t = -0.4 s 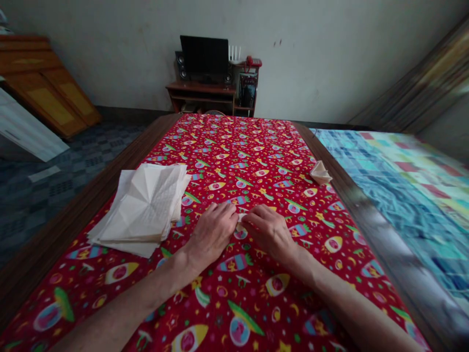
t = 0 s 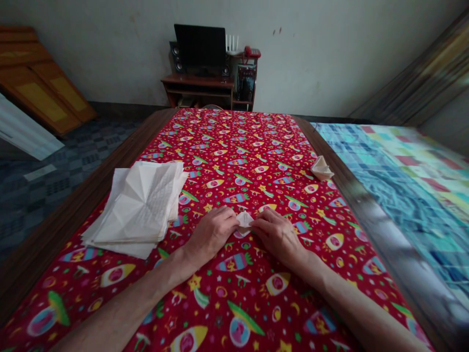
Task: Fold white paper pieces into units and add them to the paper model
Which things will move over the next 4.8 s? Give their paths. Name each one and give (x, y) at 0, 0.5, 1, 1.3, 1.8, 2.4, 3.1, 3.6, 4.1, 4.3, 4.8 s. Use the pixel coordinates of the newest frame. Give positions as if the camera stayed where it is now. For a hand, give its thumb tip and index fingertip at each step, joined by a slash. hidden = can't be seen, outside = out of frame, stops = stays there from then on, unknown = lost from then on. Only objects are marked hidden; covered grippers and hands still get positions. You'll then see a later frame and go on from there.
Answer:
small folded white paper unit: (244, 220) (243, 222) (243, 222) (243, 222) (243, 222) (246, 224) (247, 211) (243, 213) (251, 213) (251, 214) (245, 213)
left hand: (240, 225)/(238, 228) (238, 219)/(232, 224) (240, 217)/(231, 220) (237, 219)/(230, 217) (233, 213)/(234, 214) (244, 217)/(243, 219) (233, 205)/(233, 207) (222, 207)/(222, 212) (242, 231)/(254, 216) (246, 235)/(252, 214) (241, 233)/(246, 214)
right hand: (253, 226)/(251, 229) (252, 220)/(255, 228) (251, 220)/(257, 227) (248, 221)/(257, 224) (253, 223)/(258, 225) (252, 221)/(252, 219) (266, 208)/(265, 212) (266, 210)/(265, 215) (264, 209)/(265, 214) (264, 209)/(264, 212) (251, 244)/(246, 217)

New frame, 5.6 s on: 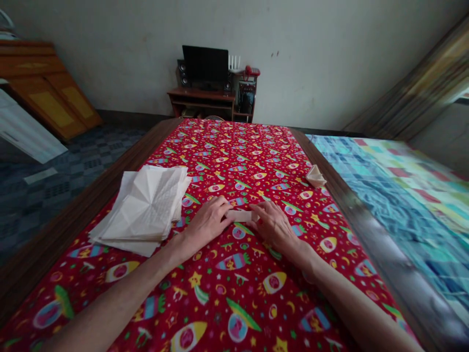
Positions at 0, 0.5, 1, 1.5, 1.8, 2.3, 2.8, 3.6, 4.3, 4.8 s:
small folded white paper unit: (240, 216) (242, 207) (240, 218) (241, 220) (242, 222) (246, 225) (246, 226) (245, 222) (301, 187) (326, 171)
left hand: (233, 216)/(236, 209) (242, 209)/(242, 201) (244, 214)/(245, 214) (239, 219)/(245, 215) (239, 216)/(242, 204) (237, 220)/(243, 204) (243, 221)/(246, 212) (247, 215)/(244, 208) (237, 218)/(246, 219) (237, 219)/(245, 221)
right hand: (250, 220)/(250, 209) (254, 219)/(253, 223) (247, 218)/(247, 225) (246, 219)/(244, 212) (247, 222)/(238, 217) (252, 221)/(252, 229) (250, 222)/(254, 231) (254, 222)/(246, 219) unknown

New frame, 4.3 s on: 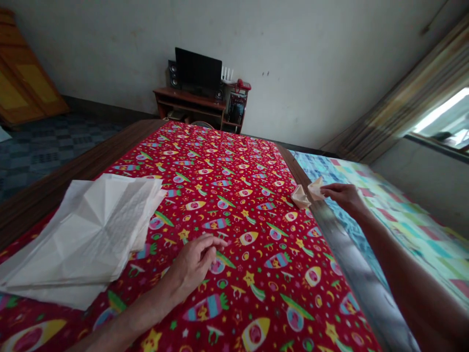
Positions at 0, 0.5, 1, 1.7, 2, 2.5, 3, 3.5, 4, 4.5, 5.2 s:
small folded white paper unit: (287, 209) (310, 192) (309, 191) (308, 190) (309, 192) (307, 191) (307, 191) (306, 192) (302, 195) (296, 197) (303, 200)
left hand: (216, 247)/(226, 247) (216, 248)/(225, 250) (273, 230)/(285, 230) (305, 207)/(307, 204) (308, 209)/(312, 209) (307, 210)/(313, 204) (307, 209)/(312, 209) (296, 194)/(300, 190) (297, 187)/(297, 193) (295, 187)/(295, 195) (255, 198)/(269, 193)

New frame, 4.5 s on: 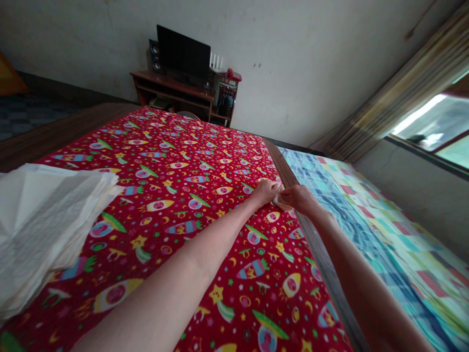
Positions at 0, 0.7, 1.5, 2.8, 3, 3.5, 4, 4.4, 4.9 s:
creased white paper sheet: hidden hidden (25, 219) (12, 224) outside (167, 259) (186, 259) (184, 291) (189, 254)
left hand: (279, 185)/(279, 193) (230, 197)/(247, 191) outside/(22, 256) outside/(10, 284) outside/(13, 277) (167, 311)/(171, 307) (150, 311)/(177, 268) (145, 298)/(167, 293) (153, 273)/(149, 286)
right hand: (283, 197)/(283, 202) (288, 193)/(286, 198) (228, 250)/(235, 258) (228, 251)/(233, 258) (228, 251)/(234, 258) (211, 279)/(209, 256) (219, 284)/(203, 288) (222, 293)/(210, 294) (220, 262)/(225, 278)

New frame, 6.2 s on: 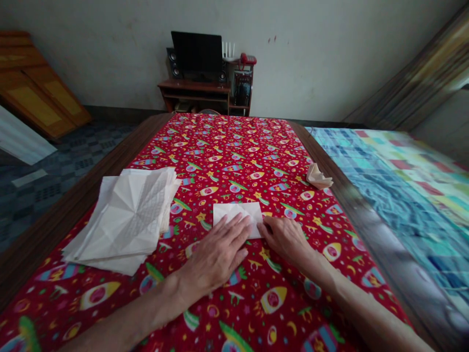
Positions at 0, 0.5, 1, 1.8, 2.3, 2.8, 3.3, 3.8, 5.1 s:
creased white paper sheet: (237, 219) (237, 219) (238, 218) (238, 219) (241, 222) (236, 221) (237, 219) (236, 232) (236, 229)
left hand: (242, 249)/(252, 226) (249, 258)/(258, 235) (248, 259)/(256, 238) (236, 239)/(234, 237) (236, 230)/(240, 210) (221, 225)/(224, 208) (209, 220)/(225, 207) (216, 243)/(228, 240) (223, 229)/(217, 236)
right hand: (261, 224)/(268, 232) (261, 224)/(268, 232) (248, 269)/(241, 236) (249, 234)/(252, 240) (248, 230)/(246, 208) (245, 242)/(240, 229) (238, 239)/(233, 235) (256, 236)/(247, 233) (254, 231)/(261, 242)

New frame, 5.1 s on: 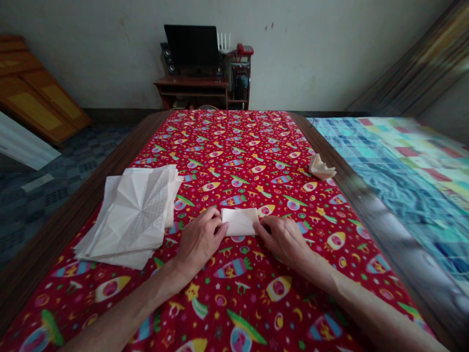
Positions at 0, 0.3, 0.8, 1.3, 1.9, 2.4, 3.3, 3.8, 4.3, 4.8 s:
creased white paper sheet: (240, 222) (240, 221) (240, 218) (240, 219) (240, 222) (240, 221) (242, 222) (247, 211) (242, 221) (244, 217)
left hand: (226, 222)/(221, 230) (226, 222)/(220, 230) (244, 244)/(253, 226) (247, 249)/(254, 229) (225, 255)/(235, 233) (237, 237)/(240, 229) (222, 229)/(233, 213) (224, 234)/(238, 218) (237, 248)/(241, 248) (235, 233)/(230, 241)
right hand: (258, 223)/(265, 234) (257, 222)/(265, 233) (257, 223)/(265, 232) (261, 239)/(253, 232) (259, 265)/(252, 236) (254, 238)/(247, 224) (257, 230)/(263, 235) (265, 230)/(262, 232) (255, 245)/(253, 247) (257, 239)/(258, 242)

